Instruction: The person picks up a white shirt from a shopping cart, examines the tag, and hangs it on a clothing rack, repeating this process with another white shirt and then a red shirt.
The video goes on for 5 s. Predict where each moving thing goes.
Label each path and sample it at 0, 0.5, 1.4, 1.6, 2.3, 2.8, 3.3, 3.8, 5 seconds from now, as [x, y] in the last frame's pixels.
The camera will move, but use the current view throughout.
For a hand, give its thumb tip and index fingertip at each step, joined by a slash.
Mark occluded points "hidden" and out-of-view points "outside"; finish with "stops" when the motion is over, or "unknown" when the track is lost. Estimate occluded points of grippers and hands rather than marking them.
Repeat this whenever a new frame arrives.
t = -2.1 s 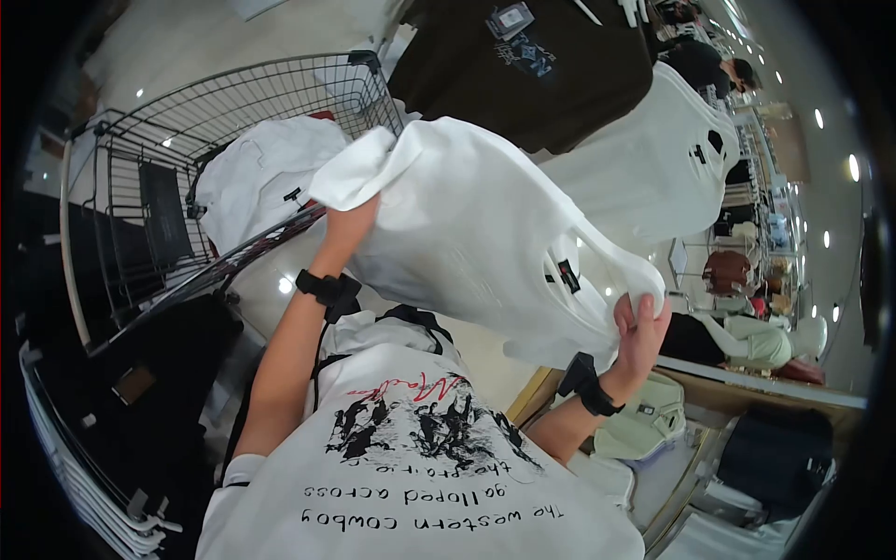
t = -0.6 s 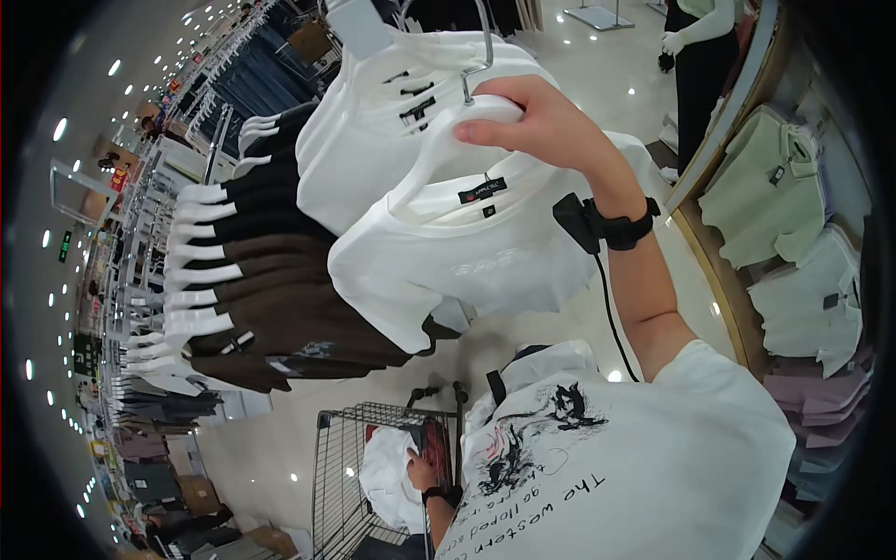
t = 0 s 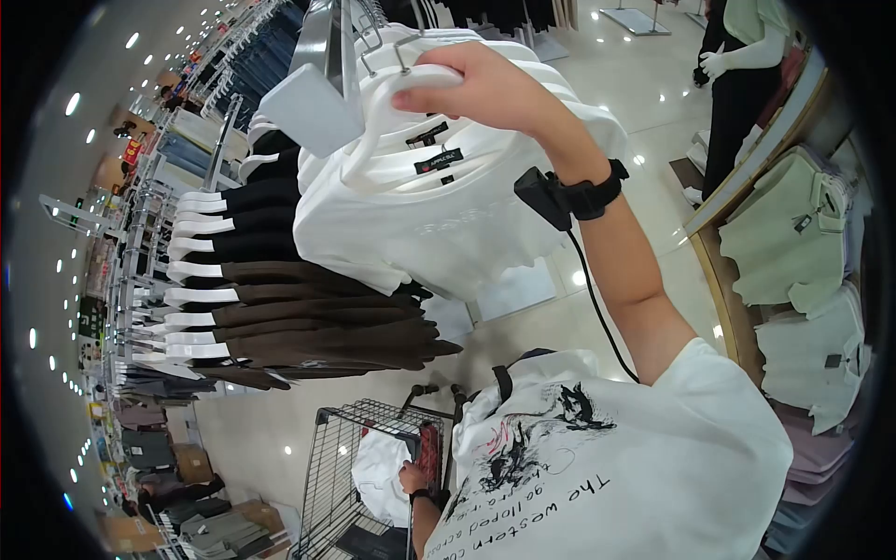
white T-shirt on a hanger: [448, 224] [429, 226] [443, 288] stops
white T-shirt on a hanger: [381, 476] [381, 476] [381, 476] [381, 476] [391, 472] [387, 473] [337, 496] outside outside
left hand: [406, 460]/[413, 464] [414, 461]/[421, 468] [405, 483]/[413, 480] [399, 507]/[406, 505] [403, 497]/[399, 498] [408, 495]/[406, 492] [338, 536]/[331, 535] outside outside
right hand: [395, 105]/[417, 101] [369, 127]/[380, 99] [417, 445]/[413, 431] [409, 444]/[412, 423] [406, 435]/[413, 429] [407, 438]/[413, 433] [404, 437]/[412, 432] [415, 453]/[409, 438] [457, 487]/[434, 467]

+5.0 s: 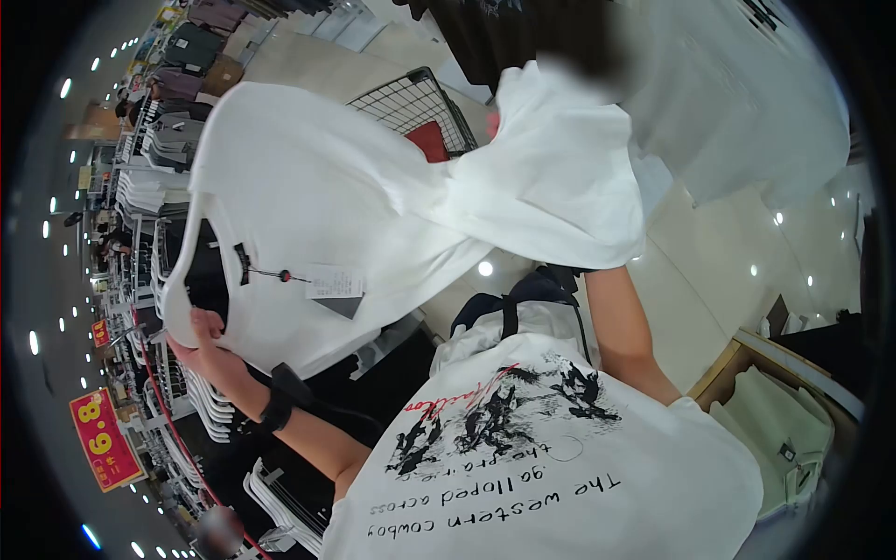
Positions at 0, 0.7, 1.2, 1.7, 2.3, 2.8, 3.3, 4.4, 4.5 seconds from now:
white T-shirt on a hanger: [371, 217] [417, 298] [396, 270] [415, 249] [467, 207] [501, 208] [542, 213] [633, 207] [653, 202]
left hand: [195, 308]/[187, 311] [333, 335]/[315, 332] [320, 322]/[311, 314] [358, 302]/[332, 280] [395, 220]/[371, 193] [454, 210]/[436, 189] [532, 198]/[511, 181] [659, 158]/[661, 130] [675, 144]/[679, 118]
right hand: [540, 144]/[536, 113] [458, 286]/[449, 268] [532, 258]/[523, 236] [466, 281]/[455, 272] [542, 243]/[551, 217] [571, 250]/[551, 251] [643, 258]/[599, 245] [676, 262]/[688, 251] [709, 247]/[748, 246]

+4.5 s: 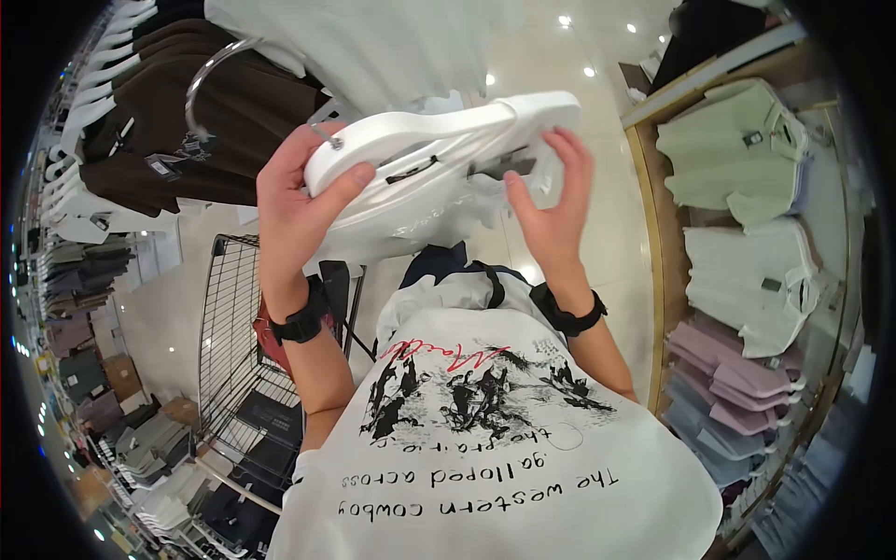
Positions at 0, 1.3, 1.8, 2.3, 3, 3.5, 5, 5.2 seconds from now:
white T-shirt on a hanger: [434, 189] [389, 52] outside outside outside [418, 29] stops
left hand: [370, 170]/[354, 140] [233, 150]/[240, 141] outside outside [264, 45]/[249, 45] [394, 229]/[394, 233] [265, 390]/[273, 380] [255, 372]/[262, 366]
right hand: [507, 178]/[539, 134] outside outside outside outside [497, 203]/[493, 202] [476, 329]/[471, 333] [448, 344]/[445, 342]

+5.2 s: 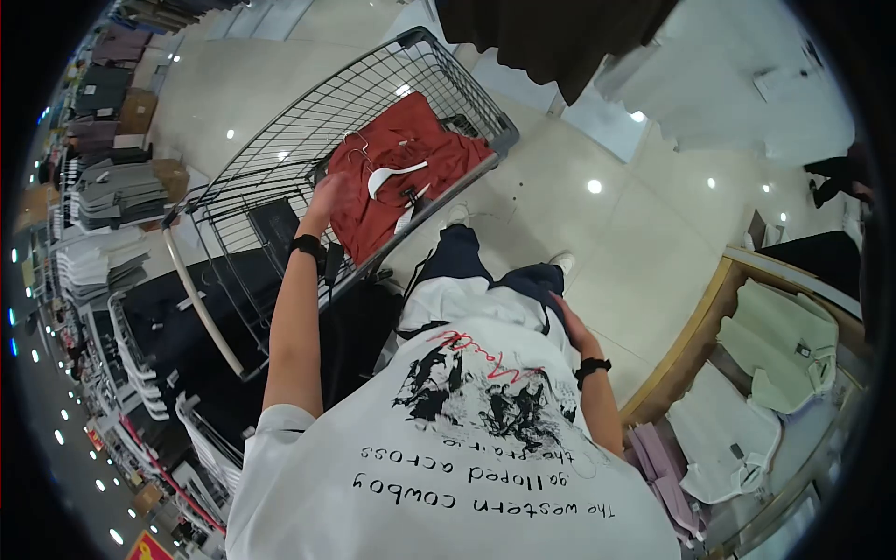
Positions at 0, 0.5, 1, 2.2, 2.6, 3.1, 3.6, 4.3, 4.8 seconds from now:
red T-shirt on a hanger: [399, 179] [405, 183] [405, 176] [714, 318] [722, 318] [819, 249] [770, 304] [731, 266] [743, 313]
left hand: [341, 174]/[349, 175] [380, 197]/[377, 199] [389, 200]/[384, 194] [781, 366]/[800, 348] unknown
right hand: [559, 298]/[547, 293] [518, 357]/[524, 353] [523, 365]/[531, 360] [772, 394]/[815, 383] [840, 391]/[835, 364] unknown

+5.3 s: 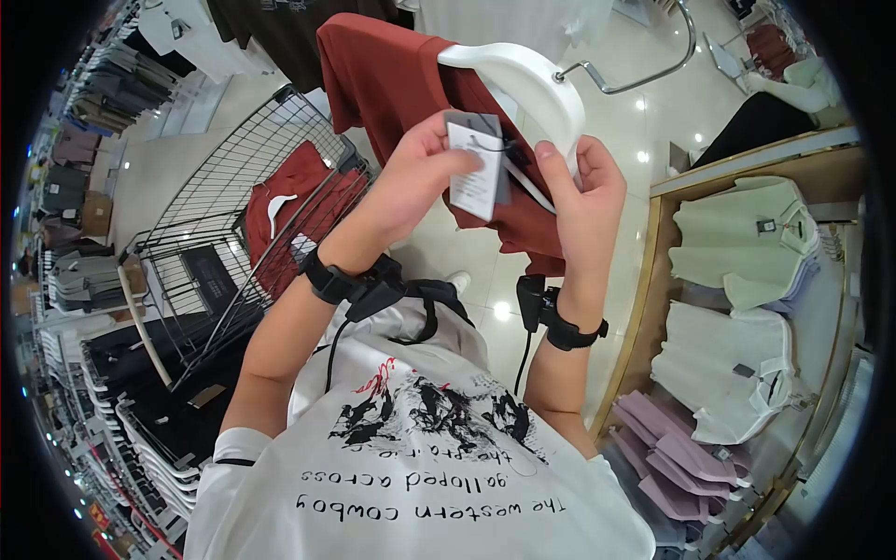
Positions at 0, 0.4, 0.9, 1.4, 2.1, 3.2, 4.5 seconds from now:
red T-shirt on a hanger: [427, 112] [464, 125] [484, 129] [417, 88] [297, 85] [315, 149] [277, 80]
left hand: [473, 151]/[488, 130] [485, 122]/[546, 160] [494, 151]/[503, 149] [378, 85]/[390, 87] [299, 59]/[317, 48] [333, 174]/[371, 165] [283, 80]/[316, 78]
right hand: [544, 141]/[549, 144] [559, 171]/[567, 166] [537, 160]/[556, 153] [472, 92]/[502, 90] [314, 93]/[351, 70] [388, 153]/[414, 148] [310, 80]/[341, 73]

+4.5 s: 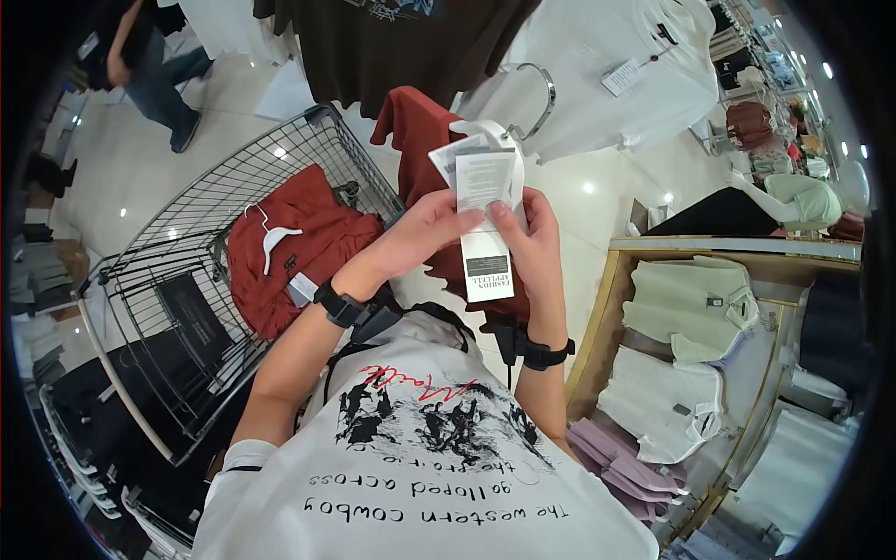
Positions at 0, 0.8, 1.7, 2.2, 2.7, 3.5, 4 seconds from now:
red T-shirt on a hanger: [427, 168] [521, 233] [560, 291] [569, 287] [565, 273] [451, 242] [427, 238]
left hand: [477, 204]/[497, 203] [496, 151]/[512, 158] [521, 264]/[528, 256] [531, 255]/[535, 244] [539, 273]/[543, 250] [440, 230]/[449, 219] [388, 237]/[388, 215]
right hand: [492, 205]/[505, 192] [537, 224]/[545, 180] [574, 311]/[567, 258] [575, 305]/[572, 254] [568, 286]/[568, 247] [465, 246]/[470, 208] [425, 225]/[439, 189]

